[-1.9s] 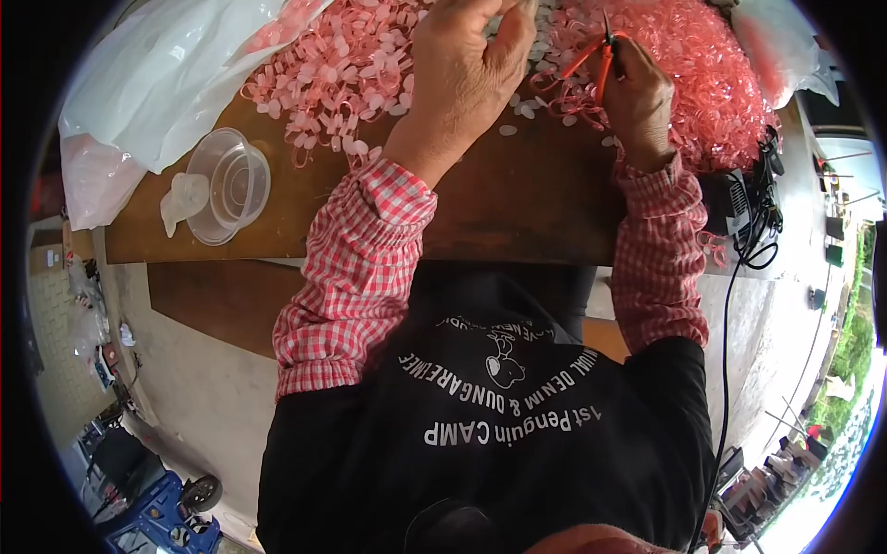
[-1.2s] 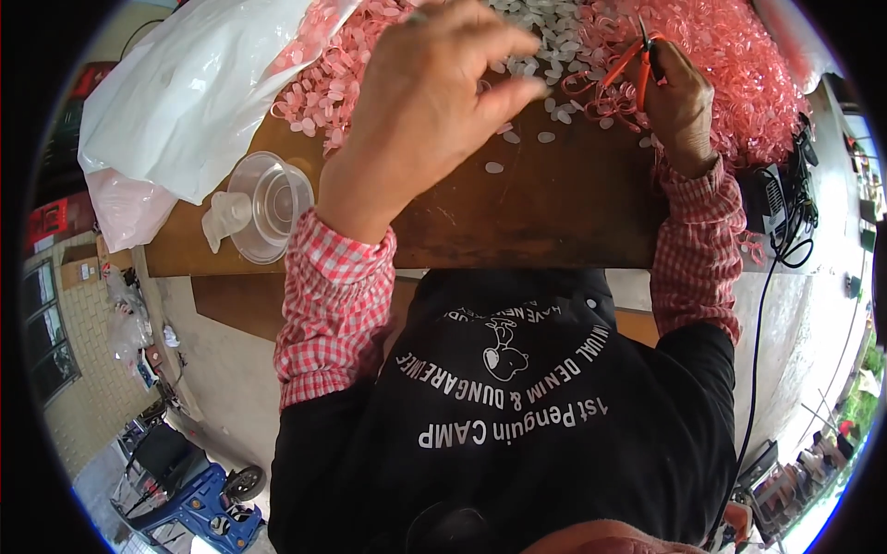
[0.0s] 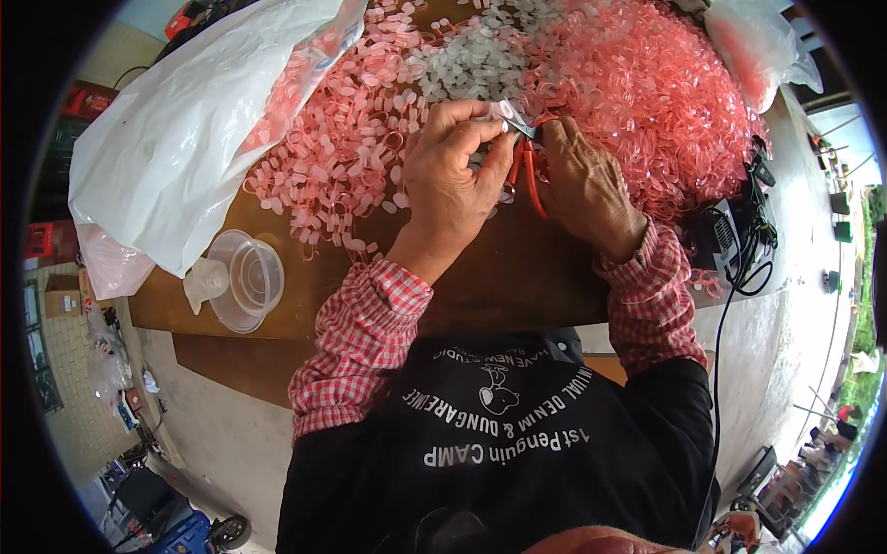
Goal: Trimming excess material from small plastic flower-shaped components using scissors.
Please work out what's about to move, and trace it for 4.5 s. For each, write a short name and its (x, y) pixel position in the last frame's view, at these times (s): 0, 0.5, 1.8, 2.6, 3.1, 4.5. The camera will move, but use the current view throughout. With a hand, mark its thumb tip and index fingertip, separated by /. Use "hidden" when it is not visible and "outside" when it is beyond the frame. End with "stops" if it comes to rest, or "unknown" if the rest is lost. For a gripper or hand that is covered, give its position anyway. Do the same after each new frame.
orange-handled scissors: (531, 148) (528, 145) (609, 118) (529, 147) (526, 148) (554, 127)
left hand: (505, 138)/(499, 125) (511, 140)/(497, 135) (468, 123)/(477, 122) (488, 131)/(497, 117) (477, 126)/(489, 116) (493, 150)/(495, 127)
right hand: (526, 170)/(545, 133) (530, 156)/(546, 150) (580, 125)/(587, 122) (534, 161)/(546, 129) (528, 156)/(547, 150) (558, 128)/(579, 124)

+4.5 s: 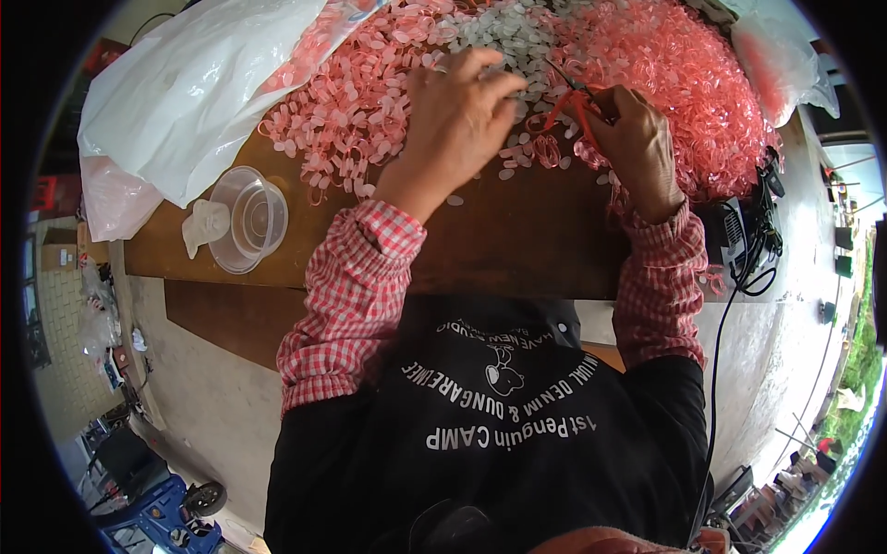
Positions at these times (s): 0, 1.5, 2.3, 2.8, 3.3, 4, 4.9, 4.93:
orange-handled scissors: (577, 102) (554, 108) (550, 119) (573, 104) (571, 100) (558, 114) stops
small pink plastic clips with tabs: hidden (525, 79) (516, 80) (515, 79) (550, 109) (525, 76) (524, 83) (524, 83)
left hand: (515, 116)/(519, 95) (522, 92)/(526, 92) (512, 89)/(515, 90) (514, 94)/(514, 91) (548, 128)/(543, 119) (532, 100)/(526, 97) (536, 100)/(527, 112) (534, 100)/(526, 111)
right hand: (581, 103)/(602, 103) (547, 126)/(565, 87) (546, 126)/(560, 113) (558, 118)/(570, 105) (565, 104)/(567, 92) (553, 137)/(576, 104) (547, 135)/(575, 113) (547, 135)/(576, 112)

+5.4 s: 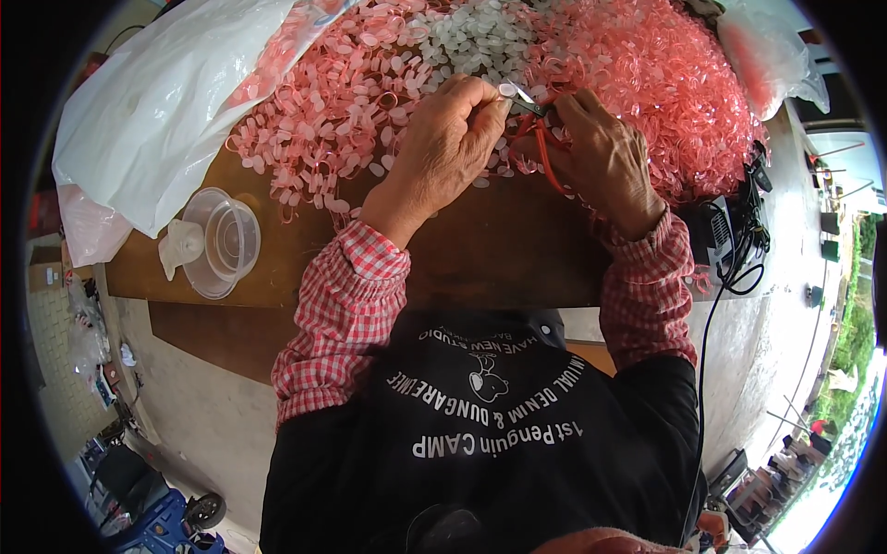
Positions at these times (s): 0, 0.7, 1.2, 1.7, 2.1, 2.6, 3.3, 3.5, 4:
orange-handled scissors: (539, 123) (538, 125) (556, 111) (553, 102) (606, 91) (582, 98) (539, 110) (534, 115) (516, 122)
bunch of pink plastic clips with tabs: hidden hidden hidden hidden hidden hidden (512, 106) (480, 76) (488, 86)
left hand: (502, 105)/(492, 106) (499, 107)/(490, 103) (501, 96)/(498, 104) (526, 120)/(514, 129) (468, 101)/(464, 95) (436, 98)/(433, 97) (504, 120)/(503, 107) (486, 102)/(471, 81) (496, 107)/(480, 79)
right hand: (526, 146)/(560, 114) (523, 137)/(564, 128) (540, 121)/(560, 113) (546, 109)/(561, 105) (588, 96)/(621, 108) (567, 108)/(601, 110) (522, 122)/(532, 111) (531, 134)/(548, 99) (522, 138)/(536, 102)

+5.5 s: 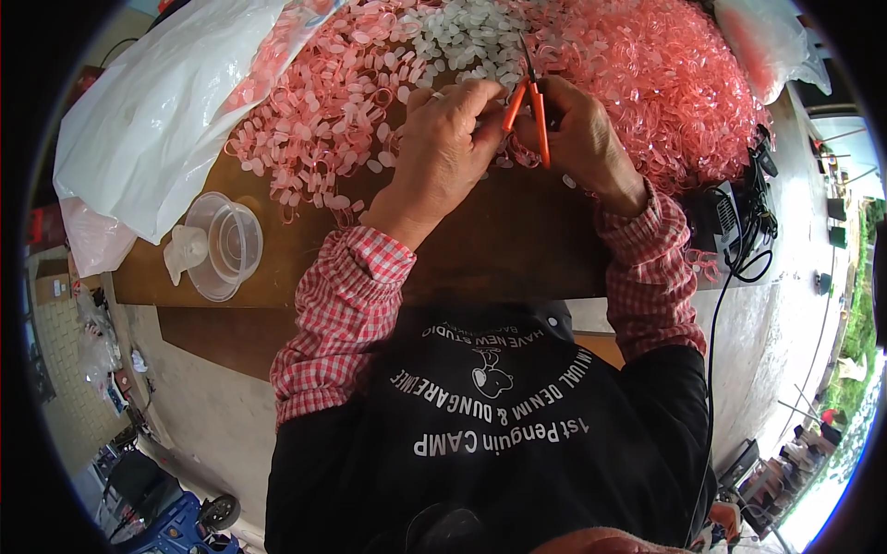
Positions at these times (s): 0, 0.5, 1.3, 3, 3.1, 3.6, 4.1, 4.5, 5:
orange-handled scissors: (529, 96) (557, 87) (538, 109) (527, 118) (536, 119) (539, 96) (602, 76) (580, 81) (572, 84)
left hand: (491, 115)/(499, 90) (477, 97)/(474, 74) (474, 95)/(474, 78) (475, 92)/(483, 78) (474, 95)/(477, 77) (503, 124)/(501, 93) (470, 92)/(466, 77) (484, 101)/(479, 76) (493, 105)/(493, 95)
right hand: (514, 118)/(520, 98) (537, 103)/(547, 91) (538, 131)/(549, 88) (532, 122)/(552, 120) (532, 123)/(550, 120) (516, 116)/(517, 86) (577, 67)/(560, 93) (540, 96)/(526, 85) (540, 108)/(553, 82)

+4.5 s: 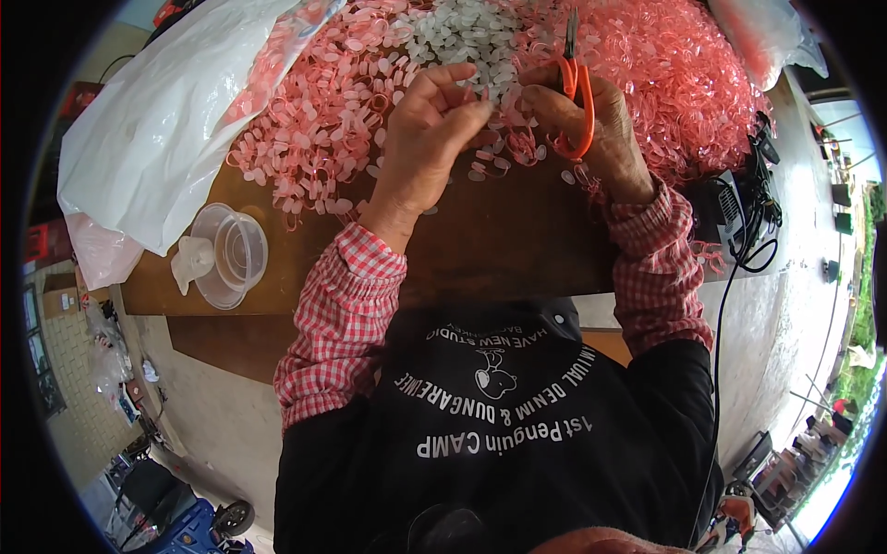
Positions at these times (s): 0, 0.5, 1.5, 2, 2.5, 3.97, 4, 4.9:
orange-handled scissors: (572, 76) (566, 80) (518, 114) (516, 115) (518, 116) (550, 90) (547, 90) (514, 110)
bunch of pink plastic clips with tabs: (493, 105) (497, 97) (474, 82) (479, 80) (474, 89) (497, 97) (495, 102) (469, 73)
left hand: (479, 102)/(473, 77) (488, 105)/(488, 95) (476, 98)/(471, 76) (483, 100)/(480, 77) (482, 102)/(467, 81) (500, 118)/(484, 111) (502, 120)/(487, 112) (471, 94)/(466, 94)
right hand: (534, 93)/(520, 83) (536, 106)/(548, 79) (529, 135)/(537, 93) (518, 133)/(537, 102) (516, 124)/(533, 122) (515, 110)/(525, 91) (514, 109)/(523, 91) (525, 128)/(535, 90)

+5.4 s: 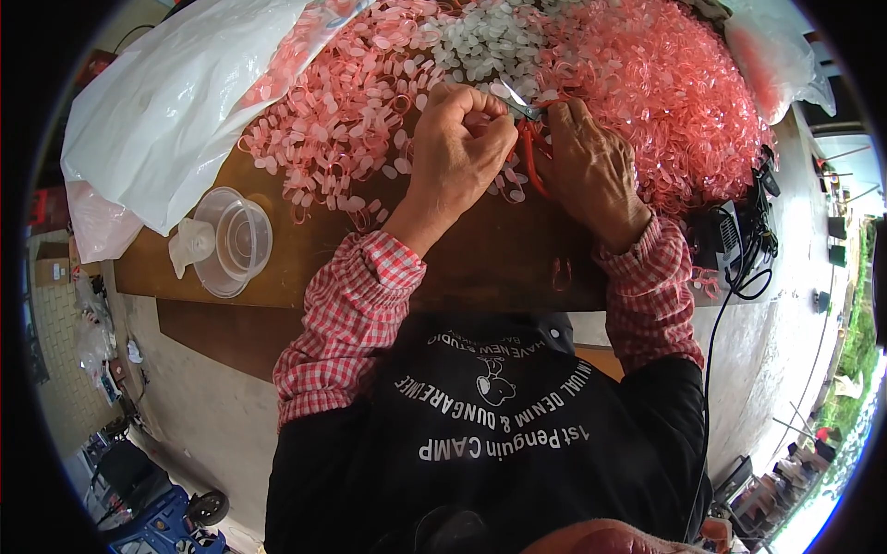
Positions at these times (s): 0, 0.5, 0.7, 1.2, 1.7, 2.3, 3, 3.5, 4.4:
orange-handled scissors: (531, 127) (529, 128) (529, 130) (534, 136) (567, 126) (582, 105) (583, 101) (585, 103) (577, 106)
bunch of pink plastic clips with tabs: (496, 91) (493, 91) (493, 90) (498, 92) (513, 107) (531, 128) (532, 118) (535, 115) (496, 104)
left hand: (510, 123)/(498, 120) (506, 125)/(491, 123) (507, 121)/(489, 119) (502, 121)/(488, 118) (496, 121)/(485, 116) (528, 150)/(529, 142) (530, 143)/(521, 132) (529, 132)/(526, 126) (472, 81)/(496, 88)
right hand: (532, 141)/(553, 115) (536, 136)/(553, 125) (537, 136)/(554, 130) (530, 141)/(554, 137) (547, 128)/(550, 129) (536, 132)/(521, 111) (538, 122)/(536, 107) (537, 131)/(534, 112) (535, 121)/(540, 105)

